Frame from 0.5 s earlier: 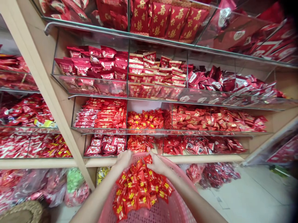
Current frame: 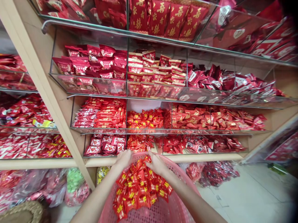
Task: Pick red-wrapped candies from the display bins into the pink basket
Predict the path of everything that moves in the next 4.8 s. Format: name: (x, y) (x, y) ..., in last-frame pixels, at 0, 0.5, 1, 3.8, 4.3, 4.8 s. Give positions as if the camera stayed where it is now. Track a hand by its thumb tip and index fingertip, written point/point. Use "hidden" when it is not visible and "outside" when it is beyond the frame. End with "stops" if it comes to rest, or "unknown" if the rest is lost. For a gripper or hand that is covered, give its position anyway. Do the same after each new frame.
pink plastic basket: (149, 195) (149, 194) (149, 196) (154, 191) (154, 192) (153, 195)
right hand: (148, 163)/(146, 155) (149, 159)/(149, 156) (151, 160)/(153, 162) unknown

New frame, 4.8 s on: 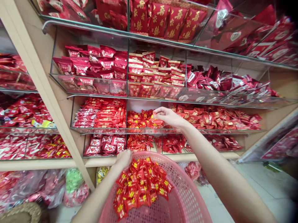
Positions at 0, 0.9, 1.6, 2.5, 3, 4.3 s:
handful of red-wrapped candies: (154, 116) (166, 172) (165, 172) (164, 169) (162, 171) hidden
right hand: (154, 116)/(154, 114) (166, 176)/(164, 175) (166, 173)/(160, 166) (162, 171)/(160, 166) (160, 175)/(156, 164) (130, 125)/(130, 115)

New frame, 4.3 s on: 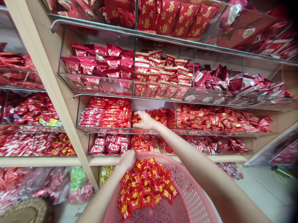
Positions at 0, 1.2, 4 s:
handful of red-wrapped candies: (137, 120) (136, 121) (158, 154)
right hand: (134, 125)/(135, 115) (138, 128)/(134, 121) (153, 156)/(155, 159)

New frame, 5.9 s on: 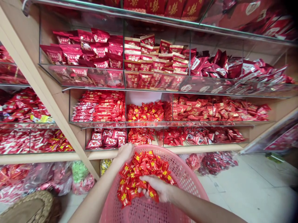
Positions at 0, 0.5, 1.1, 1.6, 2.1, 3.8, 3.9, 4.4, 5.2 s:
pink plastic basket: (153, 188) (152, 188) (152, 188) (152, 189) (152, 188) (153, 183) (153, 183) (151, 181) (146, 179)
handful of red-wrapped candies: (150, 193) (148, 164) (152, 162) (151, 160) (164, 157) hidden hidden hidden hidden
right hand: (141, 178)/(140, 184) (147, 167)/(146, 162) (152, 165)/(149, 160) (149, 159)/(148, 155) (162, 146)/(162, 148) (127, 168)/(127, 161) (127, 167)/(127, 161) (133, 152)/(132, 153) (126, 120)/(128, 107)

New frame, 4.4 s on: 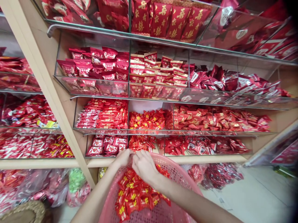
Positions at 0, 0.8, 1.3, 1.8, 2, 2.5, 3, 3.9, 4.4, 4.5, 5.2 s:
pink plastic basket: (152, 193) (147, 190) (146, 188) (146, 189) (146, 190) (146, 191) (146, 191) (149, 196) stops
handful of red-wrapped candies: hidden (132, 120) (133, 120) (133, 118) (133, 118) (139, 111) (145, 111) (149, 137) (153, 162) (152, 162) (149, 163)
right hand: (134, 161)/(134, 161) (129, 127)/(131, 114) (130, 128)/(131, 115) (130, 125)/(133, 114) (131, 124)/(133, 114) (135, 115)/(141, 109) (144, 106)/(148, 106) (149, 130)/(145, 130) (147, 163)/(149, 160) (147, 165)/(149, 161) (147, 163)/(149, 159)

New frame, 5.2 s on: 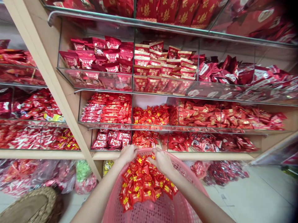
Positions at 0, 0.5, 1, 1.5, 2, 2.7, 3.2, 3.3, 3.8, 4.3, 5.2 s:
handful of red-wrapped candies: (152, 157) (162, 150) (163, 150) (162, 152) (163, 153) (160, 157) (159, 160) (158, 165) hidden hidden hidden
right hand: (150, 158)/(152, 154) (156, 149)/(157, 150) (158, 152)/(160, 153) (159, 154)/(160, 152) (160, 154)/(162, 152) (159, 161)/(160, 155) (158, 166)/(159, 159) (158, 172)/(159, 164) (158, 181)/(154, 167) (160, 177)/(153, 164) (155, 172)/(157, 165)

